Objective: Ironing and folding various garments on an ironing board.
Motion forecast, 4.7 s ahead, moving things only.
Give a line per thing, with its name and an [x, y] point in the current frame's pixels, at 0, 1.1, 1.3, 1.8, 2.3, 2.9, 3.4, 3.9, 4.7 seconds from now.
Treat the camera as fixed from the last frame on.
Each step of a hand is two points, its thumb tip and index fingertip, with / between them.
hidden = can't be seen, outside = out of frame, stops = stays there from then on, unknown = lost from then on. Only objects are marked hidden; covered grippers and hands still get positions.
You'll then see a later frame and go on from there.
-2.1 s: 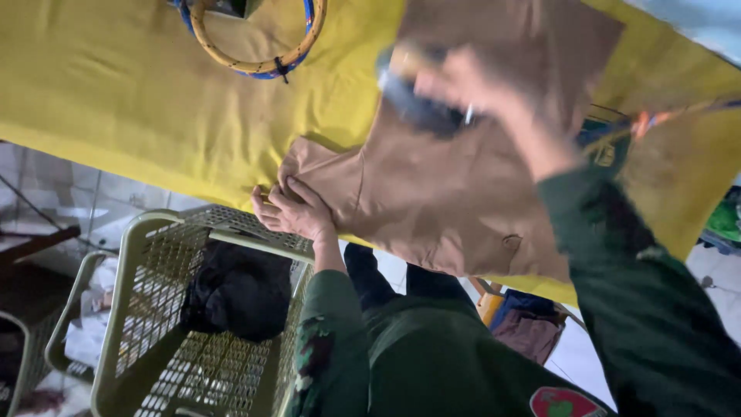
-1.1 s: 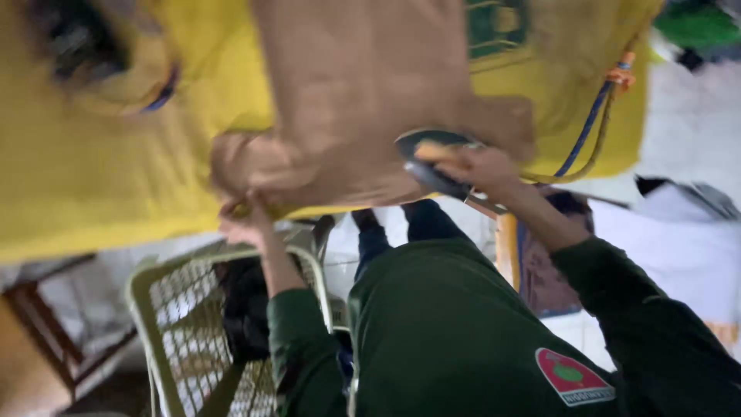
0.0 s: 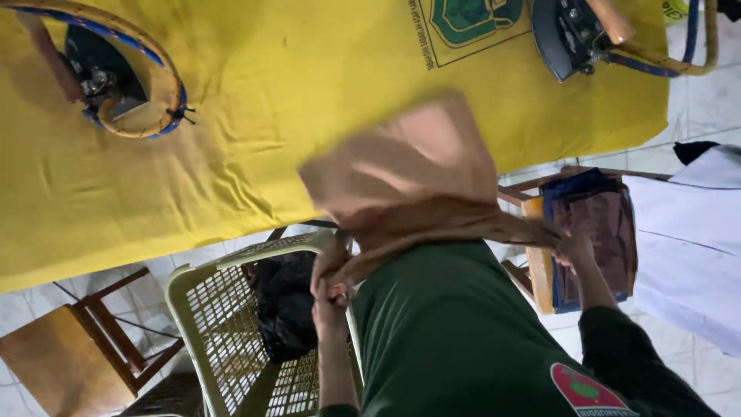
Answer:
brown scout uniform shirt: [411, 185] [410, 159] [402, 164] [402, 164] [410, 181] [402, 190] [374, 200] [374, 200] [416, 178]
black steam iron with wooden handle: [575, 32] [562, 32] [545, 37] [511, 37] [410, 94] [415, 154] [364, 156] [283, 183] [449, 130]
left hand: [316, 279]/[327, 293] [387, 88]/[375, 99] [388, 93]/[371, 85] [395, 110]/[373, 87] [282, 158]/[251, 157] [272, 168]/[258, 165] [258, 203]/[224, 204] [253, 259]/[238, 255] [275, 155]/[262, 176]
right hand: [551, 243]/[555, 229] [596, 54]/[595, 63] [557, 26]/[585, 4] [531, 15]/[528, 20] [394, 95]/[424, 98] [404, 157]/[425, 157] [347, 172]/[373, 157] [267, 200]/[291, 181] [442, 127]/[450, 121]

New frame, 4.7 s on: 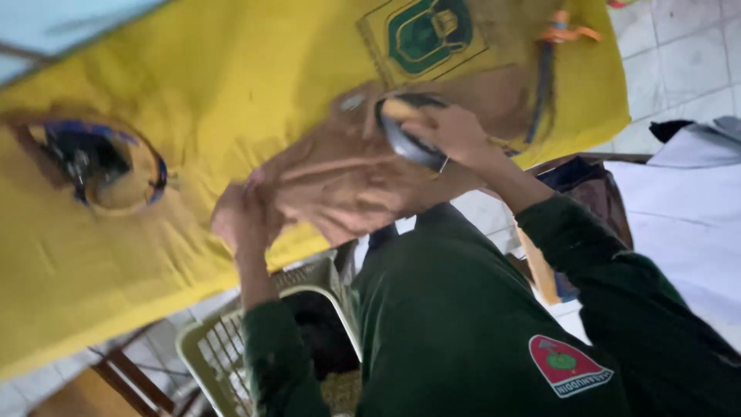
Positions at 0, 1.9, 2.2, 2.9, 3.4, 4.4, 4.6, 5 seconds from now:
brown scout uniform shirt: [388, 180] [264, 79] [294, 70] [312, 128] [312, 135] [323, 137] [317, 138] [338, 165]
black steam iron with wooden handle: [415, 127] [446, 20] [446, 20] [453, 45] [304, 168] [467, 80] [462, 55] [462, 55]
left hand: [257, 179]/[248, 201] [208, 231]/[217, 238] [243, 221]/[251, 228] [345, 202]/[327, 171] [246, 250]/[238, 254] [251, 245]/[255, 252] [252, 257]/[251, 265] [290, 212]/[287, 207]
right hand: [407, 126]/[417, 118] [310, 8]/outside [419, 120]/[439, 118] [501, 17]/[520, 3] [341, 136]/[362, 145] [502, 72]/[508, 52] [459, 158]/[478, 163] [467, 131]/[474, 131]

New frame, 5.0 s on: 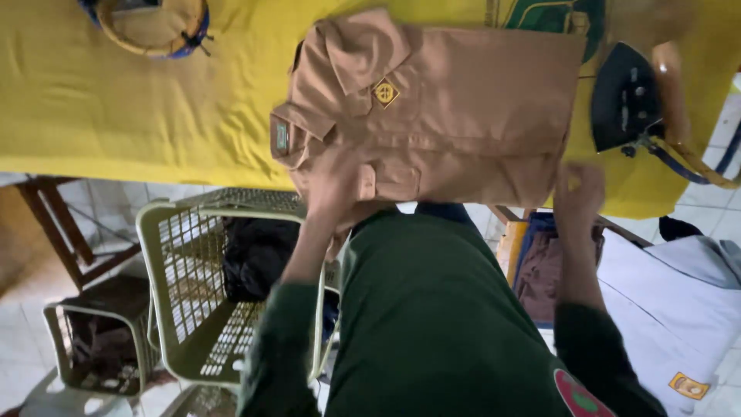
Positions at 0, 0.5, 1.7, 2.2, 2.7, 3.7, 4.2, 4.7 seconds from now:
brown scout uniform shirt: [434, 139] [434, 116] [441, 124] [426, 124] [431, 120] [435, 117] [439, 120] [448, 122]
left hand: [359, 161]/[358, 154] [375, 78]/[352, 25] [383, 103]/[371, 87] [367, 96]/[367, 88] [364, 98]/[362, 90] [348, 79]/[339, 86] [322, 71]/[313, 64] outside
right hand: [563, 167]/[568, 170] [513, 90]/[538, 57] [422, 101]/[414, 91] [400, 117]/[379, 95] [419, 95]/[405, 86] [410, 83]/[413, 89] [403, 113]/[371, 99] [549, 57]/[591, 21]

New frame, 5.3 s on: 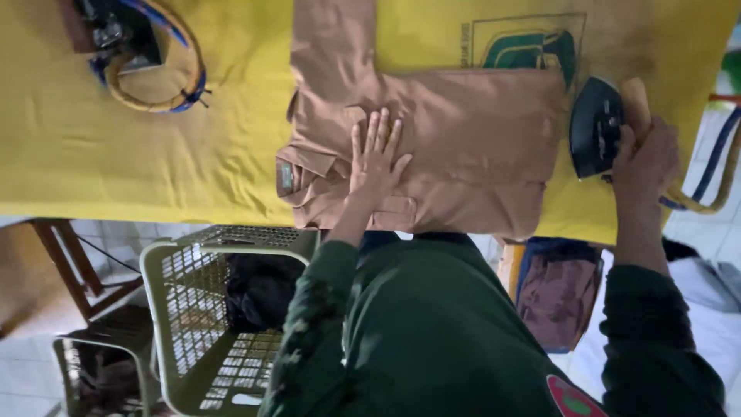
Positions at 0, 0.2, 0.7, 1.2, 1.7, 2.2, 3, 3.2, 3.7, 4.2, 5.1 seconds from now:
brown scout uniform shirt: [428, 156] [428, 156] [414, 162] [399, 163] [398, 173] [382, 181] [403, 175] [388, 170] [384, 171] [428, 193] [460, 251]
black steam iron with wooden handle: [602, 127] [596, 124] [341, 152] [536, 122] [299, 154] [325, 102] [452, 150] [471, 100] [492, 183] [457, 68] [457, 68]
left hand: [409, 154]/[399, 118] [384, 166]/[367, 131] [277, 175]/[258, 177] [271, 179]/[260, 184] [260, 182]/[257, 187] [256, 187]/[253, 190] [266, 186]/[256, 186] [263, 207]/[234, 211] [273, 230]/[271, 229] [341, 299]/[340, 306] [383, 237]/[403, 229]
right hand: [631, 129]/[654, 120] [617, 132]/[637, 116] [329, 160]/[351, 152] [564, 96]/[559, 122] [308, 150]/[317, 134] [328, 72]/[352, 82] [471, 140]/[501, 141] [487, 72]/[496, 92] [514, 172]/[532, 177] [374, 142]/[371, 120] [510, 320]/[513, 316]

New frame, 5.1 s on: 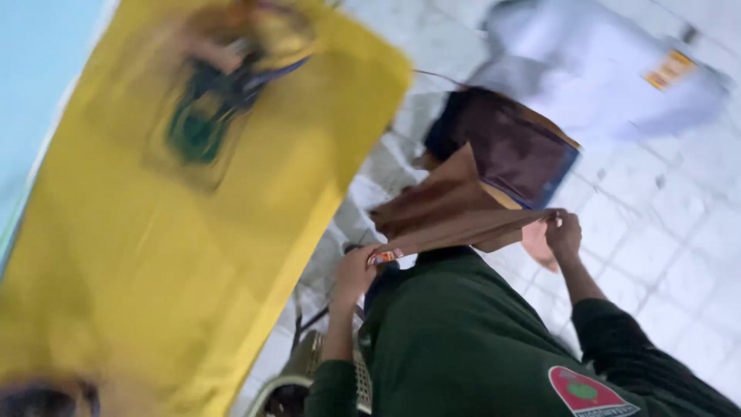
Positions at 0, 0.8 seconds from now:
brown scout uniform shirt: [452, 214] [666, 76]
left hand: [374, 268]/[382, 246] [492, 147]/[488, 138]
right hand: [547, 222]/[546, 217] outside

